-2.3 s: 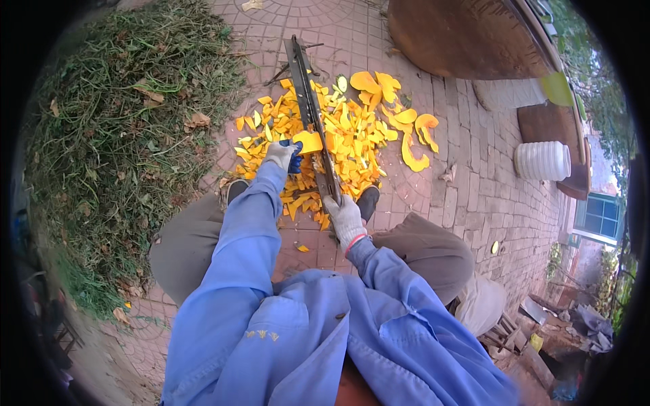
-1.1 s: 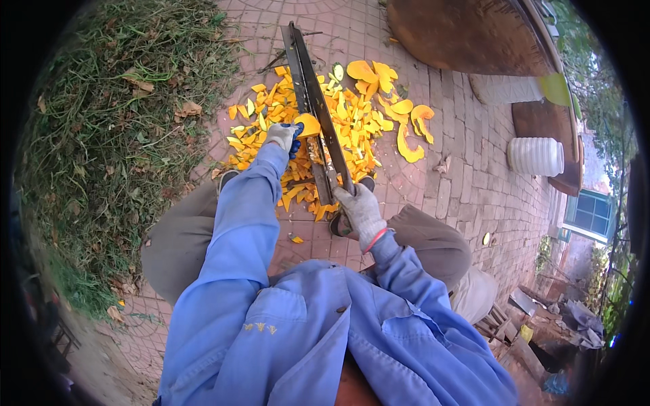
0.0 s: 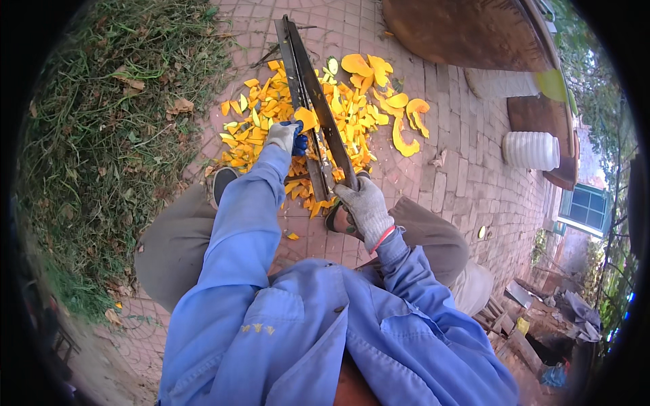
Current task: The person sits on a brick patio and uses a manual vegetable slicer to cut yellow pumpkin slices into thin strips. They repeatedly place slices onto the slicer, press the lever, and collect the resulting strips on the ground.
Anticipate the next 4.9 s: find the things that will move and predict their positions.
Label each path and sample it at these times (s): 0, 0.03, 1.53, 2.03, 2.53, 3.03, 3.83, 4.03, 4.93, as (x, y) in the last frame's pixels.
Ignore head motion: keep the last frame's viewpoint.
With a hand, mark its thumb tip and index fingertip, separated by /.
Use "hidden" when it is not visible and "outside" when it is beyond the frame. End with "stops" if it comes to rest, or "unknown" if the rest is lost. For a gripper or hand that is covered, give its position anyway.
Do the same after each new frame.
metal lever slicer: (318, 99) (318, 100) (313, 103) (316, 98) (320, 100) (313, 102) (310, 102) (320, 101) (305, 105)
left hand: (299, 122)/(300, 127) (300, 123)/(301, 128) (310, 122)/(301, 126) (300, 115)/(300, 122) (308, 118)/(307, 124) (305, 124)/(305, 126) (310, 129)/(308, 123) (317, 131)/(312, 128) (301, 135)/(299, 125)
right hand: (336, 189)/(344, 194) (335, 189)/(344, 194) (327, 189)/(335, 189) (335, 190)/(344, 191) (341, 192)/(351, 191) (326, 191)/(334, 191) (326, 194)/(334, 194) (342, 193)/(356, 191) (319, 200)/(328, 198)

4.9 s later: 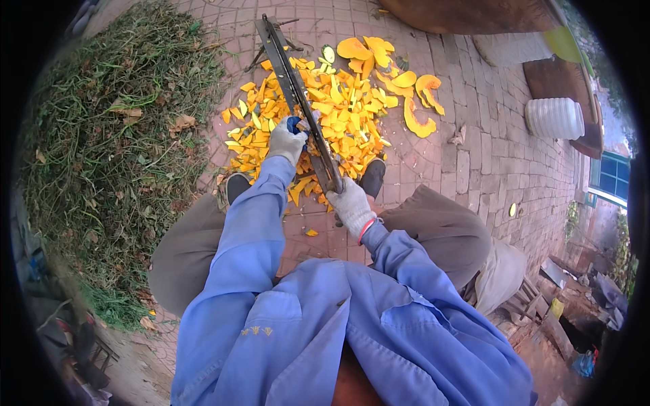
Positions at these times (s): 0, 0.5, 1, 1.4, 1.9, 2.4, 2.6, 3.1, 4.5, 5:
pumpkin chunk with gray-green rind: (353, 49) (353, 49) (353, 49) (353, 49) (351, 45) (366, 79) (371, 94) (385, 134) (318, 161) (317, 164)
left hand: (302, 132)/(299, 123) (305, 130)/(306, 123) (283, 122)/(276, 117) (330, 106)/(328, 93) (333, 109)/(332, 98) (330, 110)/(332, 98) (331, 107)/(331, 96) (338, 103)/(336, 89) (302, 171)/(302, 161) (302, 158)/(302, 154)
right hand: (328, 197)/(338, 193) (339, 192)/(349, 189) (326, 189)/(338, 189) (366, 121)/(374, 116) (347, 61)/(345, 56) (350, 63)/(348, 61) (367, 86)/(365, 82) (391, 129)/(388, 120) (330, 183)/(335, 165) (332, 191)/(343, 159)

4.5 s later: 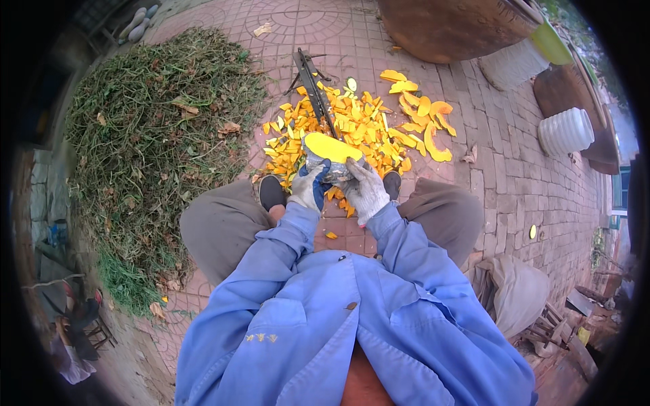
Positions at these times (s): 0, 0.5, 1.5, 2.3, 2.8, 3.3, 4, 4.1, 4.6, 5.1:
pumpkin chunk with gray-green rind: (332, 154) (331, 161) (308, 153) (315, 147) (318, 143) (323, 143) (323, 140) (324, 139) (328, 137) (325, 130)
left hand: (320, 165)/(321, 159) (321, 155)/(321, 154) (310, 153)/(306, 152) (309, 151)/(304, 142) (308, 147)/(303, 139) (315, 145)/(311, 136) (318, 141)/(315, 132) (317, 142)/(313, 133) (321, 140)/(316, 131) (319, 133)/(320, 134)
right hand: (342, 173)/(346, 160) (344, 185)/(353, 157) (346, 174)/(347, 177) (352, 166)/(357, 175) (352, 164)/(356, 175) (357, 169)/(360, 180) (351, 176)/(354, 187) (357, 167)/(360, 179) (361, 164)/(364, 177) (357, 167)/(362, 179)

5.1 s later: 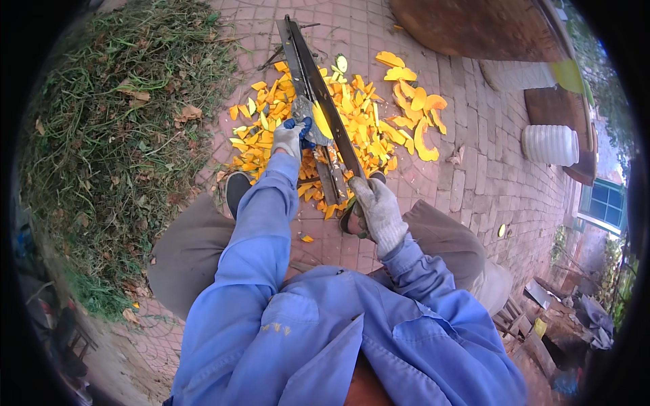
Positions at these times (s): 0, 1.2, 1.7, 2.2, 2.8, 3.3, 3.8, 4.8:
pumpkin chunk with gray-green rind: (314, 121) (312, 130) (304, 140) (305, 127) (306, 127) (309, 122) (312, 121) (316, 125)
left hand: (305, 122)/(305, 121) (308, 132)/(308, 134) (294, 137)/(295, 137) (292, 140)/(294, 141) (291, 133)/(291, 138) (292, 131)/(294, 132) (303, 125)/(301, 133) (307, 131)/(309, 134)
right hand: (354, 181)/(356, 192) (351, 184)/(353, 191) (336, 191)/(342, 196) (340, 187)/(344, 192) (347, 183)/(353, 193) (347, 185)/(354, 193) (346, 190)/(356, 195) (339, 197)/(348, 196)

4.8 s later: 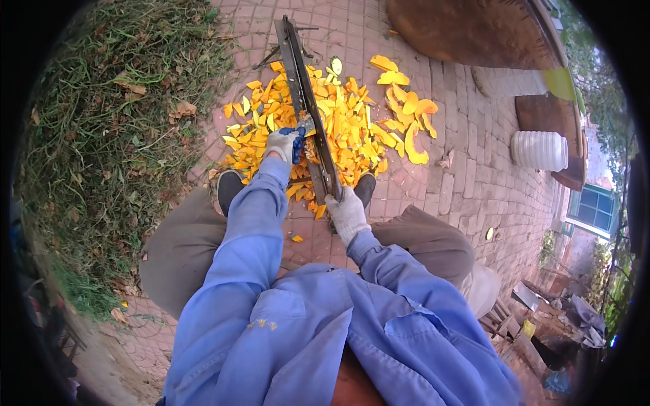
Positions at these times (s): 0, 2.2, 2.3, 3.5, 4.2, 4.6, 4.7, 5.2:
large crescent pumpkin slice: (410, 148) (411, 135) (411, 134) (379, 123) (278, 144) (282, 146) (290, 145) (293, 145)
left hand: (297, 131)/(300, 134) (336, 145)/(337, 133) (337, 146)/(338, 133) (337, 143)/(339, 130) (278, 147)/(278, 147) (282, 155)/(283, 151) (284, 158)/(285, 154) (289, 157)/(288, 153)
right hand: (329, 196)/(337, 195) (403, 149)/(413, 145) (401, 150)/(411, 145) (360, 142)/(369, 145) (324, 197)/(334, 182) (338, 174)/(341, 176) (333, 182)/(339, 181) (330, 188)/(335, 192)

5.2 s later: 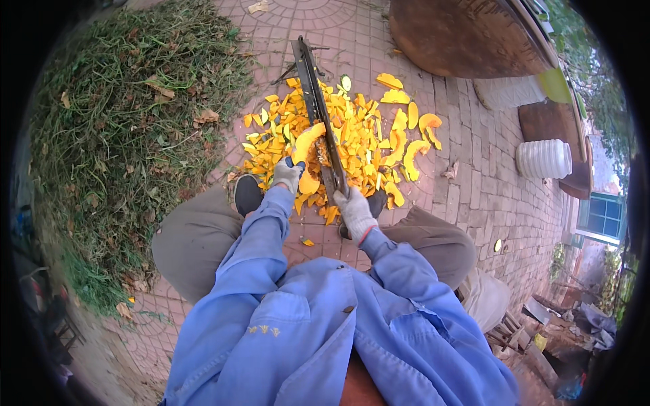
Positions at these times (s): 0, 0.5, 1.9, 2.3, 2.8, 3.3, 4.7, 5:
large crescent pumpkin slice: (303, 150) (306, 151) (310, 149) (309, 149) (311, 146) (310, 143) stops
left hand: (299, 166)/(298, 162) (302, 167)/(302, 161) (304, 157)/(303, 149) (300, 155)/(299, 146) (305, 152)/(303, 147) (306, 147)/(303, 146) (301, 151)/(297, 147) (307, 146)/(305, 146)

